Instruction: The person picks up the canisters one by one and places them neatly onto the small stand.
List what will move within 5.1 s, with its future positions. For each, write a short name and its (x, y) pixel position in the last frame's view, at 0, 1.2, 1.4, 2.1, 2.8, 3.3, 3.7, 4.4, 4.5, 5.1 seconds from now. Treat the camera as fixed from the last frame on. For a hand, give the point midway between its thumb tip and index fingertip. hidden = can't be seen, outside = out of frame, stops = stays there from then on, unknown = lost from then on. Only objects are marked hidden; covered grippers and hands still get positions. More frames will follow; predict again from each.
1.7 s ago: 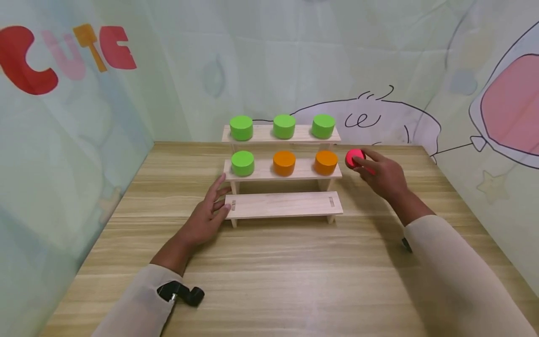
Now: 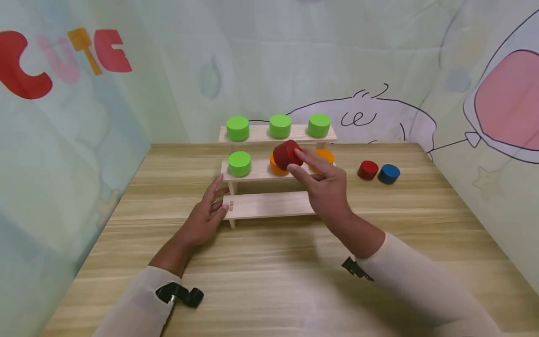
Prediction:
red round canister: (287, 154) (241, 189) (240, 196) stops
right hand: (284, 159) (234, 192) (231, 197) (232, 201) (234, 198) (243, 198) (256, 189) (302, 145) (314, 139) (350, 131)

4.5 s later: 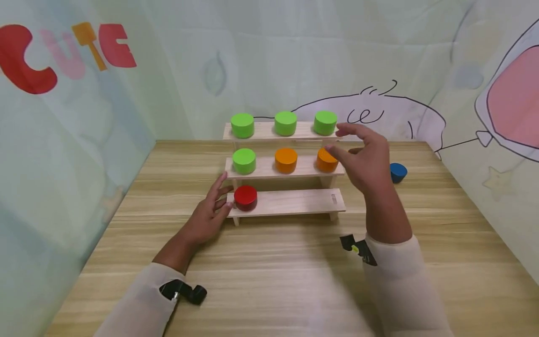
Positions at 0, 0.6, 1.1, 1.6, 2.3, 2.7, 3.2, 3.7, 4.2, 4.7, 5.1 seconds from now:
red round canister: (374, 169) (374, 169) (374, 169) (374, 169) (370, 170) (369, 169) (369, 167) (371, 157) (373, 142) (369, 135) (345, 147)
right hand: (320, 137) (357, 129) (359, 141) (358, 155) (357, 167) (358, 169) (355, 167) (357, 155) (360, 138) (351, 129) (328, 144)

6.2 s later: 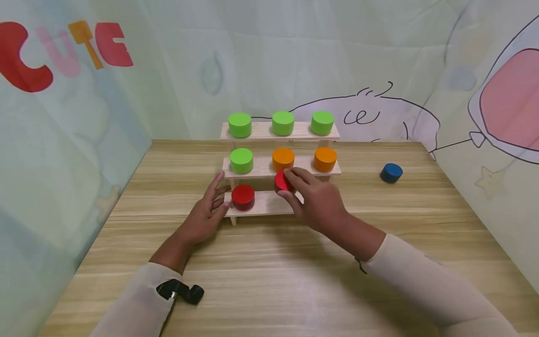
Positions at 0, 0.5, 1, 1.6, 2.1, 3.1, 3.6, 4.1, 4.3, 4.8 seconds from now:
red round canister: (286, 182) (283, 193) stops
right hand: (272, 183) (269, 192) (269, 196) (270, 197) (277, 195) (345, 148) (375, 145) (377, 164) (377, 169) (378, 171)

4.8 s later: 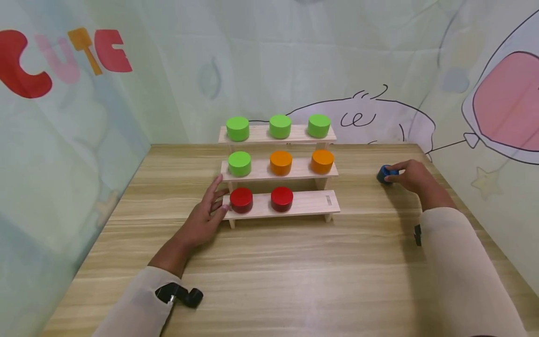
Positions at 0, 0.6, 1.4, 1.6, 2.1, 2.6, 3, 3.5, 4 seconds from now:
blue round canister: (387, 174) (390, 172) (385, 142) (376, 139) (357, 146) (337, 166) (328, 182) (323, 193) (322, 197)
right hand: (375, 173) (376, 169) (372, 141) (365, 137) (348, 144) (327, 165) (316, 181) (311, 193) (311, 195)

